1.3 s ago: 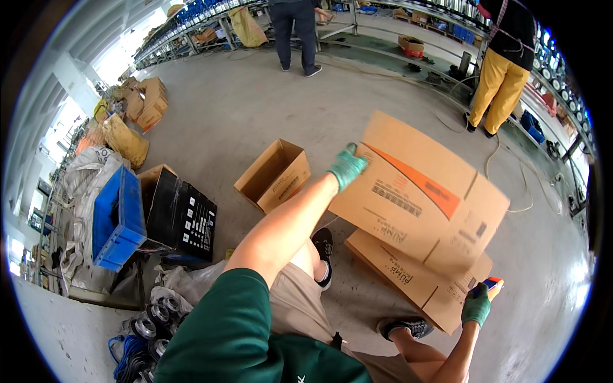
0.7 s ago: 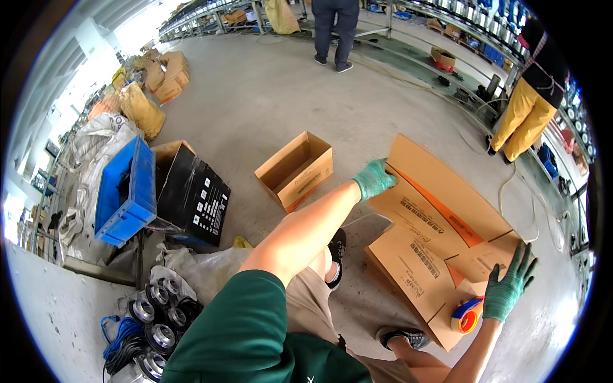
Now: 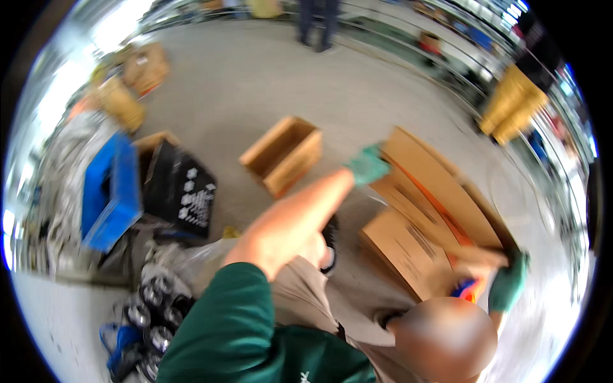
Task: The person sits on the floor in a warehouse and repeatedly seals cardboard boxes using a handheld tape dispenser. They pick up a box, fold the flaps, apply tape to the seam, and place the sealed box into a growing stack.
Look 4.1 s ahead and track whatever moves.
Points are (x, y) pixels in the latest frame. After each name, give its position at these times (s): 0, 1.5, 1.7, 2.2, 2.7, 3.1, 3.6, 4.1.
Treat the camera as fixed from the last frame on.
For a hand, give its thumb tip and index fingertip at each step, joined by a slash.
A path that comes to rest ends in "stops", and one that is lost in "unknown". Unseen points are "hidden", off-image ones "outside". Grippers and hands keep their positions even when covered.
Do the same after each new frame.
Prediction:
blue and orange tape dispenser: (466, 290) (466, 290) (466, 290) (466, 290) (530, 267) (503, 250) (501, 251) (495, 247)
printed cardboard pump box: (441, 201) (451, 234) (452, 234) (446, 235) (452, 240) (452, 240) (458, 241) (458, 241)
left hand: (387, 167)/(390, 153) (432, 185)/(427, 155) (429, 177)/(426, 154) (421, 179)/(429, 157) (429, 186)/(437, 170) (431, 187)/(439, 170) (479, 214)/(472, 236) (447, 181)/(439, 185)
right hand: (509, 268)/(513, 247) (490, 254)/(492, 249) (491, 257)/(494, 248) (472, 282)/(475, 274) (531, 274)/(533, 262) (511, 251)/(500, 233) (511, 262)/(498, 241) (500, 255)/(495, 242)

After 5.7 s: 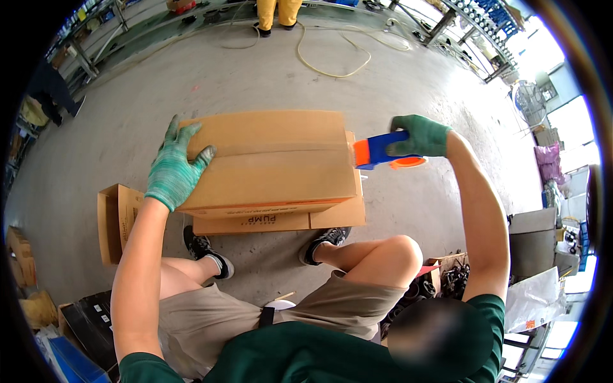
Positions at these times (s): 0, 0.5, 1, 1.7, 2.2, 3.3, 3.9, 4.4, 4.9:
blue and orange tape dispenser: (388, 151) (368, 154) (348, 147) (345, 148) hidden (325, 174) (321, 158) (328, 165) (338, 161)
printed cardboard pump box: (268, 163) (265, 164) (251, 165) (268, 163) (246, 100) (148, 221) (121, 222) (104, 228) (104, 228)
printed cardboard pump box: (118, 223) (118, 223) (118, 223) (118, 223) (118, 223) (118, 223) (93, 233) (81, 237) (81, 237)
left hand: (207, 148)/(198, 128) (346, 163)/(355, 150) (350, 159)/(342, 152) (181, 142)/(169, 133) (86, 144)/(127, 136) (161, 253)/(151, 251) (142, 256)/(137, 245) (137, 214)/(136, 206) (198, 183)/(197, 181)
right hand: (394, 151)/(394, 137) (369, 162)/(366, 147) (339, 166)/(340, 152) (336, 153)/(336, 169) (338, 163)/(331, 115) (326, 170)/(318, 162) (315, 180)/(305, 175) (329, 170)/(326, 154) (336, 183)/(331, 175)

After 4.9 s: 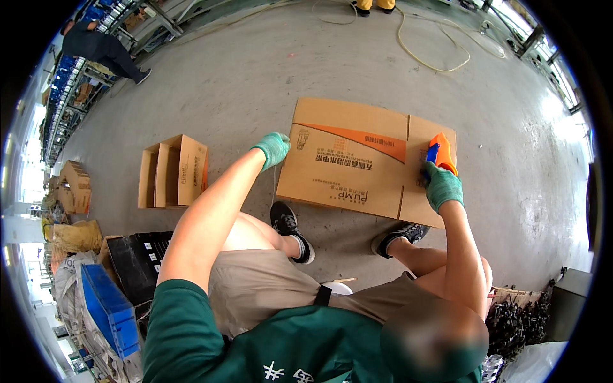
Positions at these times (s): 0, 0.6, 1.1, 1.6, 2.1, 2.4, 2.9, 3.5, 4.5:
blue and orange tape dispenser: (439, 158) (451, 172) (439, 195) (439, 195) (439, 195) (439, 195) (439, 195) (440, 187) (400, 111)
printed cardboard pump box: (364, 160) (320, 96) (330, 106) (320, 97) (343, 117) (347, 113) (358, 130) (360, 133) (354, 134)
left hand: (289, 146)/(289, 144) (229, 114)/(231, 103) (229, 126)/(231, 110) (242, 129)/(242, 109) (252, 119)/(257, 92) (275, 106)/(257, 82) (282, 101)/(272, 79) (283, 104)/(280, 81) (285, 99)/(277, 73)
right hand: (431, 180)/(428, 171) (435, 181)/(438, 174) (433, 104)/(435, 64) (441, 114)/(431, 95) (422, 126)/(407, 113) (441, 74)/(443, 63) (427, 118)/(422, 104) (432, 191)/(434, 185) (427, 95)/(423, 105)

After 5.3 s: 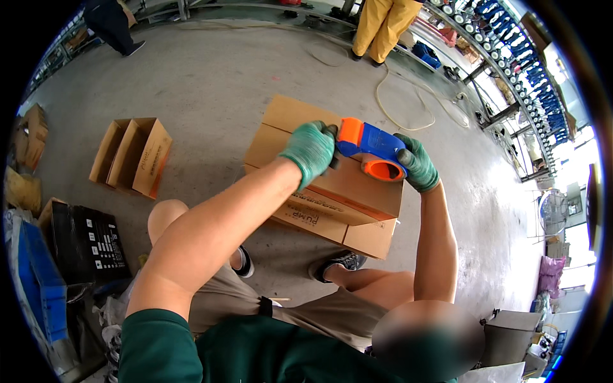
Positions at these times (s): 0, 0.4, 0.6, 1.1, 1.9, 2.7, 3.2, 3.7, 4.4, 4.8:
blue and orange tape dispenser: (372, 149) (356, 143) (357, 144) (359, 143) (424, 189) (401, 192) (380, 210) (380, 210) (380, 210) (378, 186)
printed cardboard pump box: (324, 163) (324, 163) (324, 163) (324, 164) (334, 160) (329, 160) (340, 163) (330, 118) (170, 133) (161, 173)
left hand: (332, 123)/(334, 139) (232, 104)/(238, 107) (248, 120)/(252, 127) (281, 112)/(288, 107) (288, 127)/(287, 106) (402, 185)/(404, 176) (296, 123)/(276, 96) (192, 68)/(232, 89) (139, 174)/(144, 175) (168, 207)/(162, 197)
right hand: (397, 151)/(388, 153) (375, 147)/(374, 146) (373, 147)/(375, 147) (372, 141)/(373, 144) (426, 190)/(431, 187) (390, 202)/(398, 203) (392, 186)/(398, 172) (394, 194)/(402, 166) (377, 181)/(376, 155) (372, 203)/(364, 190)

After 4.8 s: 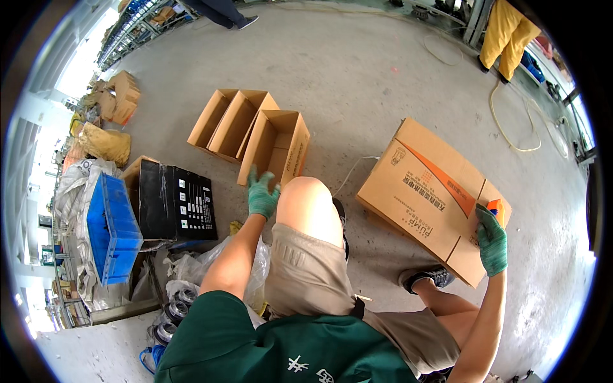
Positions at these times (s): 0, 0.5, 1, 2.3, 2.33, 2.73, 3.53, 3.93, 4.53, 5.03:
blue and orange tape dispenser: (493, 214) (494, 219) (494, 225) (496, 258) stops
printed cardboard pump box: (275, 148) (259, 139) (265, 132) stops
printed cardboard pump box: (433, 199) (433, 199) (433, 199) (432, 137) (431, 135) (430, 139) (403, 129) (442, 151) (459, 151) (463, 163)
left hand: (276, 183)/(271, 172) (264, 175)/(258, 168) (312, 127)/(314, 125) (333, 107)/(339, 95) (333, 107)/(339, 95) (338, 106)/(343, 96) (333, 109)/(337, 100) (343, 116)/(349, 105) (391, 147)/(389, 110) (407, 129)/(401, 102)
right hand: (483, 229)/(479, 214) (474, 232)/(470, 221) (490, 241)/(501, 220) (480, 242)/(480, 246) (480, 247)/(481, 252) (452, 311)/(448, 297) (495, 180)/(507, 138) (516, 187)/(528, 157) (501, 194)/(496, 176) (535, 166)/(538, 156)

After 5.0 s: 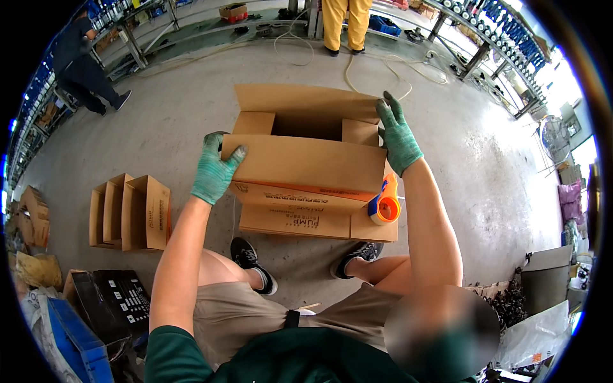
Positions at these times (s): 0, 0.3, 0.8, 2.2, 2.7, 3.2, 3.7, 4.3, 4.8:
blue and orange tape dispenser: (384, 203) (384, 203) (384, 203) (355, 140) (354, 139) (335, 142) (336, 142) (451, 165) (408, 167)
printed cardboard pump box: (306, 150) (311, 162) stops
left hand: (245, 151)/(234, 131) (255, 147)/(242, 118) (246, 139)/(245, 119) (278, 127)/(282, 136) (310, 128)/(313, 142) (215, 141)/(222, 144) (249, 130)/(249, 117) (265, 138)/(254, 121) (265, 144)/(254, 122)
right hand: (381, 109)/(385, 98) (376, 150)/(372, 144) (379, 149)/(376, 136) (371, 127)/(370, 138) (368, 131)/(365, 137) (343, 141)/(352, 138) (342, 137)/(350, 137) (458, 164)/(462, 161) (400, 168)/(392, 155)

